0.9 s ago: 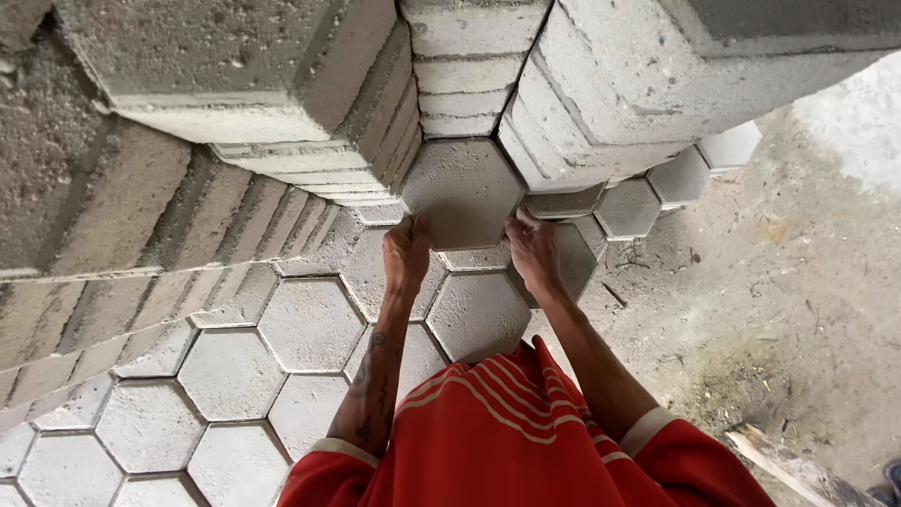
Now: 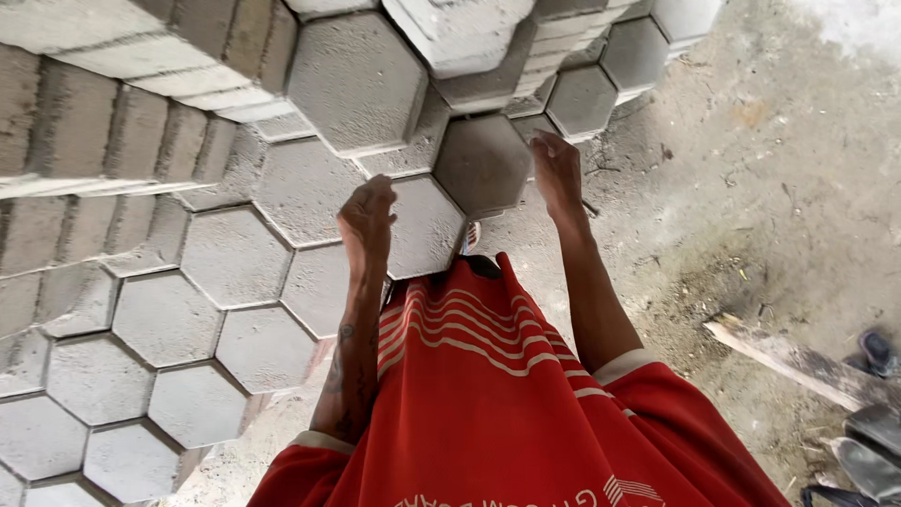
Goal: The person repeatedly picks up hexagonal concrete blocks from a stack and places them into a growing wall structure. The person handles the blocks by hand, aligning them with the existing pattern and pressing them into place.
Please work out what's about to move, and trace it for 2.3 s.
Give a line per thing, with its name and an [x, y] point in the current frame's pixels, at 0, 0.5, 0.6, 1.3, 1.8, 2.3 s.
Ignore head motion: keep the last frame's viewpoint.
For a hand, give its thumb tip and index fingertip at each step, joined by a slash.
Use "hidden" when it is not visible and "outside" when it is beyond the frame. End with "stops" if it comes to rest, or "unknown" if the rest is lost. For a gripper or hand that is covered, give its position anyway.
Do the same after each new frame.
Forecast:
brownish-gray hexagonal concrete block: [483, 163] [483, 163] [483, 163] [501, 178] [501, 177] [507, 181]
left hand: [393, 188]/[390, 182] [485, 231]/[495, 222] [493, 230]/[500, 227] [498, 234]/[491, 232] [500, 212]/[484, 218] [495, 221]/[495, 218]
right hand: [531, 139]/[527, 131] [527, 143]/[540, 133] [517, 136]/[532, 127] [521, 171]/[537, 150] [531, 149]/[530, 133] [546, 166]/[544, 145]

